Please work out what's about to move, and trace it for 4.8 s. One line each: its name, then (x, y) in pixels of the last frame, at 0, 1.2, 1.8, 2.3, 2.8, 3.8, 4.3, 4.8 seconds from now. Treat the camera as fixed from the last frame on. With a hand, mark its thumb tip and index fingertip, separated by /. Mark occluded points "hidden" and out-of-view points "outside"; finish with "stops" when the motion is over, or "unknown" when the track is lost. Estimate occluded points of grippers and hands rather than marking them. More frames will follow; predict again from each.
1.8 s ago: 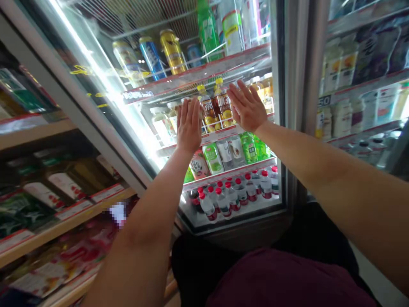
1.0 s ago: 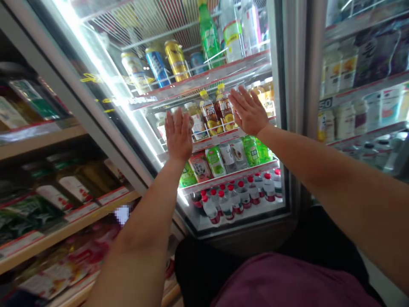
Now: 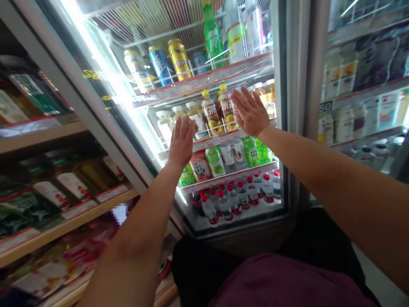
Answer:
small crumpled wiping cloth: (189, 126) (193, 136) (176, 121) (176, 125) (192, 136) (182, 124) (177, 121) (185, 129)
left hand: (189, 132)/(193, 119) (193, 140)/(199, 128) (189, 135)/(188, 119) (186, 136)/(184, 120) (190, 140)/(196, 126) (188, 135)/(192, 122) (187, 135)/(190, 121) (190, 140)/(194, 125)

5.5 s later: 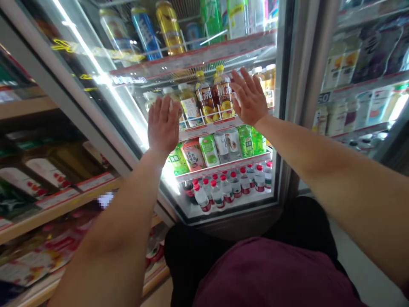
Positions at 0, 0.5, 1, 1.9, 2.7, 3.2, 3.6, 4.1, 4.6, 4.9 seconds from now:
small crumpled wiping cloth: (169, 107) (175, 112) (183, 102) (195, 100) (224, 92) (231, 78) (233, 85) (228, 79) (228, 90) (232, 77)
left hand: (181, 123)/(184, 107) (183, 123)/(185, 108) (183, 111)/(186, 93) (203, 113)/(190, 84) (174, 119)/(161, 99) stops
right hand: (233, 100)/(223, 85) (235, 100)/(224, 85) (232, 113)/(225, 95) (200, 111)/(183, 94) (226, 103)/(211, 100) (228, 91)/(217, 86) (232, 98)/(219, 89) (226, 94)/(217, 71) (227, 100)/(217, 77) (232, 92)/(224, 69)

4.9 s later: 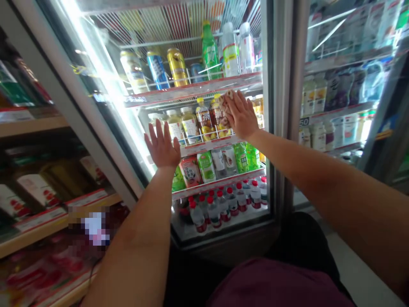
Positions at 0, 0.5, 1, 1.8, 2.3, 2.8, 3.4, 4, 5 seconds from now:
small crumpled wiping cloth: (229, 105) (227, 106) (218, 119) (221, 114) (222, 111) (224, 105) (226, 110) (224, 109) (221, 113)
right hand: (228, 117)/(222, 99) (226, 116)/(218, 98) (222, 126)/(210, 115) (222, 120)/(209, 105) (223, 117)/(211, 104) (226, 113)/(215, 101) (225, 114)/(216, 103) (220, 117)/(212, 106) (221, 119)/(210, 108)

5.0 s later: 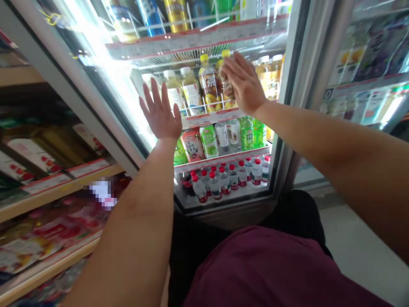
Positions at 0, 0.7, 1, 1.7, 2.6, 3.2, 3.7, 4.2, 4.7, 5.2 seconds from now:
small crumpled wiping cloth: (229, 75) (228, 72) (225, 83) (222, 85) (217, 87) (219, 69) (221, 83) (225, 82) (214, 88) (204, 90)
right hand: (229, 82)/(217, 67) (225, 86)/(212, 71) (222, 98)/(209, 84) (222, 94)/(205, 80) (216, 98)/(200, 84) (217, 86)/(205, 69) (222, 92)/(206, 78) (222, 93)/(210, 78) (213, 100)/(197, 88) (204, 106)/(186, 93)

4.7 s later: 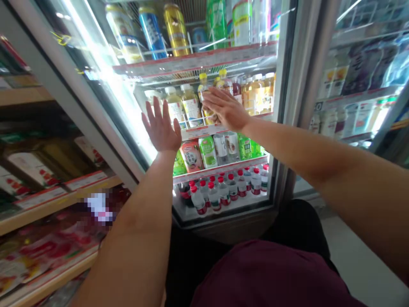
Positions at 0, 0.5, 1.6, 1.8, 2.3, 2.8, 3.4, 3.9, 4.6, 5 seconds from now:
small crumpled wiping cloth: (212, 101) (203, 103) (193, 114) (192, 111) (200, 118) (207, 113) (219, 103) (225, 108) (234, 93) (229, 96)
right hand: (211, 113)/(196, 102) (203, 118)/(186, 107) (196, 122)/(180, 118) (195, 122)/(179, 115) (200, 125)/(184, 118) (207, 121)/(192, 113) (217, 114)/(203, 102) (224, 116)/(211, 104) (232, 102)/(220, 89) (228, 109)/(215, 95)

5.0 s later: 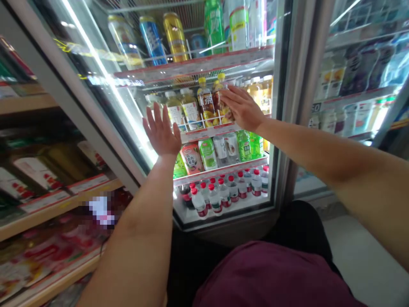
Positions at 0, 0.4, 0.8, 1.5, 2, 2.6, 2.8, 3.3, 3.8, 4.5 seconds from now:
small crumpled wiping cloth: (228, 101) (224, 99) (214, 102) (207, 117) (205, 117) (202, 120) (198, 109) (201, 106) (192, 117) (202, 114)
left hand: (177, 123)/(165, 107) (177, 123)/(165, 107) (177, 124)/(165, 107) (176, 124)/(165, 108) (176, 125)/(165, 108) (178, 123)/(166, 108) (177, 122)/(165, 108) (177, 123)/(165, 107) (210, 133)/(216, 117) (204, 128)/(214, 115)
right hand: (227, 113)/(214, 100) (223, 112)/(210, 100) (215, 115)/(200, 103) (206, 126)/(192, 117) (204, 127)/(190, 119) (202, 127)/(187, 120) (200, 120)/(183, 111) (203, 119)/(186, 108) (202, 123)/(188, 115) (229, 110)/(226, 89)

